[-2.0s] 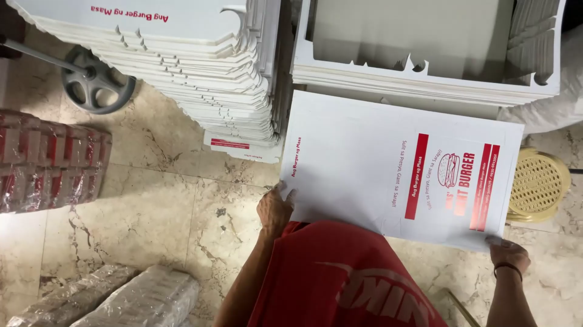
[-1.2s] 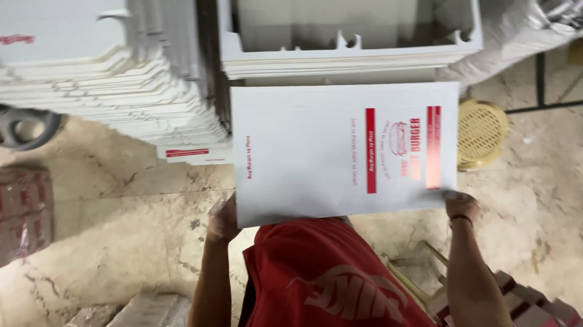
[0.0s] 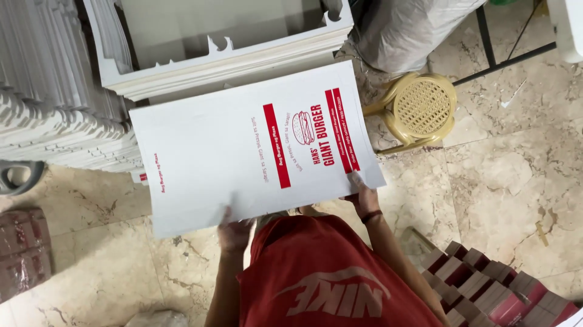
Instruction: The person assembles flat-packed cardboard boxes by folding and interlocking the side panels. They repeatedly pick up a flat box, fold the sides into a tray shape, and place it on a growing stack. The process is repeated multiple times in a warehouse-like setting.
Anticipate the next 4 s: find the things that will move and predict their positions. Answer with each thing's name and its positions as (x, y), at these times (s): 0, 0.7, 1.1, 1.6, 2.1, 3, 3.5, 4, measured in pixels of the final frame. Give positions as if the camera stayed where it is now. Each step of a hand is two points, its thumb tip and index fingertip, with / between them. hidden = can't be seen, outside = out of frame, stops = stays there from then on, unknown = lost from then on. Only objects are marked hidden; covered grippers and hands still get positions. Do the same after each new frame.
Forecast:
bunch of printed burger box sheets: (255, 150) (248, 157) (255, 155) (252, 153) (246, 160) (248, 155) (254, 160) (256, 159)
left hand: (225, 205)/(243, 205) (164, 226)/(150, 231) (352, 166)/(318, 135) (352, 172)/(331, 133) (316, 109)/(307, 82) (320, 139)/(338, 121) (306, 148)/(327, 119) (311, 146)/(329, 116)
right hand: (354, 171)/(355, 169) (370, 190)/(366, 180) (365, 188)/(373, 190) (360, 203)/(362, 216) (376, 187)/(374, 185) (339, 106)/(357, 114) (327, 101)/(332, 96) (359, 69)/(369, 65)

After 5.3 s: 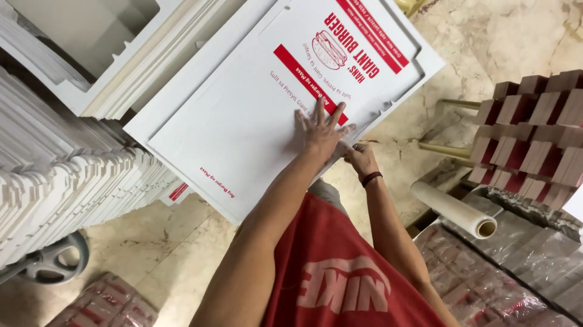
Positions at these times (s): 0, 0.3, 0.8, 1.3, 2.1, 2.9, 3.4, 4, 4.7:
bunch of printed burger box sheets: (291, 95) (291, 93) (295, 94) (292, 94) (293, 92) (293, 112) (292, 105) (290, 107) (292, 114)
left hand: (339, 136)/(351, 125) (327, 137)/(354, 121) (333, 138)/(350, 110) (328, 132)/(351, 106) (324, 152)/(338, 117) (257, 212)/(255, 176) (248, 211)/(256, 170) (238, 200)/(257, 165) (224, 197)/(236, 153)
right hand: (344, 145)/(344, 151) (340, 142)/(344, 142) (349, 140)/(347, 146) (341, 138)/(343, 156) (342, 149)/(346, 162) (265, 224)/(267, 224) (258, 214)/(266, 225) (250, 220)/(253, 227) (246, 227)/(247, 228)

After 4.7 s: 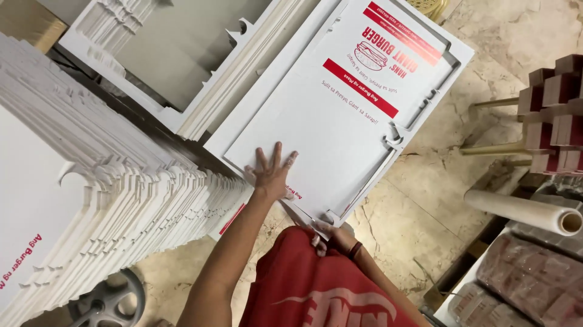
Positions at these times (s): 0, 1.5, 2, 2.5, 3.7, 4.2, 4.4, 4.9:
bunch of printed burger box sheets: (344, 109) (427, 162) (438, 178) (463, 128) (334, 108) (341, 106) (338, 110) (334, 99)
left hand: (289, 196)/(296, 153) (324, 129)/(290, 98) (286, 87)/(303, 81) (288, 204)/(279, 200) (301, 218)/(301, 219) (289, 194)/(255, 201) (260, 159)/(230, 152) (235, 146)/(229, 143)
right hand: (313, 223)/(313, 227) (574, 263)/(550, 254) unknown

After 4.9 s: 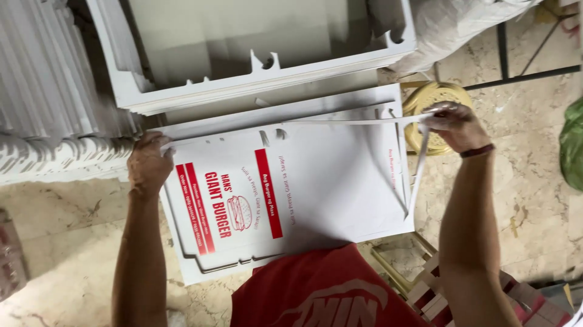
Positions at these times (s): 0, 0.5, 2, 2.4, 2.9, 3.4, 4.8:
bunch of printed burger box sheets: (290, 186) (292, 187) (290, 188) (294, 189) (310, 199) (301, 196) (311, 188)
left hand: (173, 150)/(171, 142) (173, 149)/(171, 140) (232, 156)/(221, 131) (376, 221)/(378, 191) (402, 234)/(408, 196) (398, 229)/(405, 198) (385, 219)/(399, 187)
right hand: (426, 120)/(428, 111) (401, 112)/(406, 106) (412, 216)/(410, 212) (406, 191)/(402, 188) (402, 197)/(406, 198) (404, 221)/(407, 222) (409, 219)/(404, 230)

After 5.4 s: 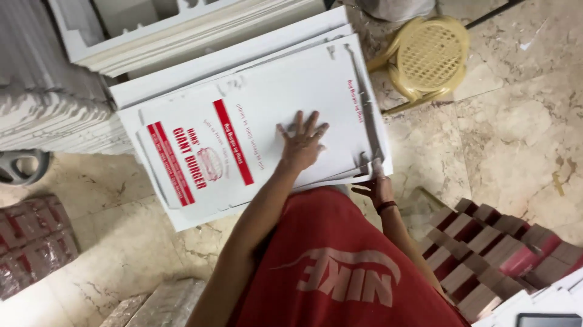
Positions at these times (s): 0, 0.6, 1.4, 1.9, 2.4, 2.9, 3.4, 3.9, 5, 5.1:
white cardboard offcut frame: hidden hidden hidden hidden hidden hidden hidden hidden (211, 122) (207, 108)
left hand: (322, 148)/(325, 126) (265, 184)/(267, 147) (250, 182)/(273, 178) (243, 181)/(274, 178) (259, 177)/(276, 174) (195, 162)/(182, 144) (165, 186)/(155, 184) (162, 195)/(160, 192) (48, 169)/(39, 176) (37, 173)/(24, 177)
right hand: (375, 160)/(363, 168) (272, 183)/(278, 193) (265, 183)/(265, 199) (270, 185)/(272, 195) (272, 187)/(270, 194) (278, 201)/(283, 202) (375, 137)/(386, 130) (370, 126)/(379, 129) (400, 85)/(404, 64) (408, 82)/(406, 61)

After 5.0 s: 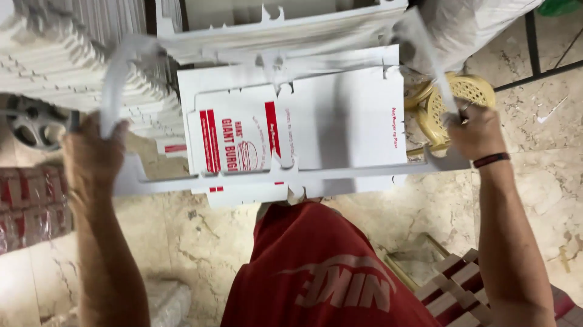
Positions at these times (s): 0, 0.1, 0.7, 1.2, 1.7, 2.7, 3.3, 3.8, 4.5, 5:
bunch of printed burger box sheets: (296, 134) (296, 134) (289, 141) (288, 139) (282, 143) stops
white cardboard offcut frame: (278, 114) (281, 100) (290, 145) (293, 147) (289, 132) (285, 129) (281, 120) (269, 60) (288, 139) (272, 99)
left hand: (126, 124)/(116, 128) (118, 124)/(106, 125) (199, 172)/(188, 170) (190, 168)/(186, 170) (166, 161)/(165, 168) (144, 160)/(141, 164) (121, 166)/(118, 169) (68, 126)/(76, 136) (138, 153)/(135, 160) (111, 147)/(102, 147)
right hand: (448, 117)/(453, 100) (457, 114)/(457, 97) (405, 163)/(407, 155) (412, 144)/(413, 140) (430, 132)/(431, 133) (439, 115)/(449, 107) (464, 102)/(466, 99) (543, 61)/(540, 78) (458, 115)/(460, 109) (490, 103)/(495, 100)

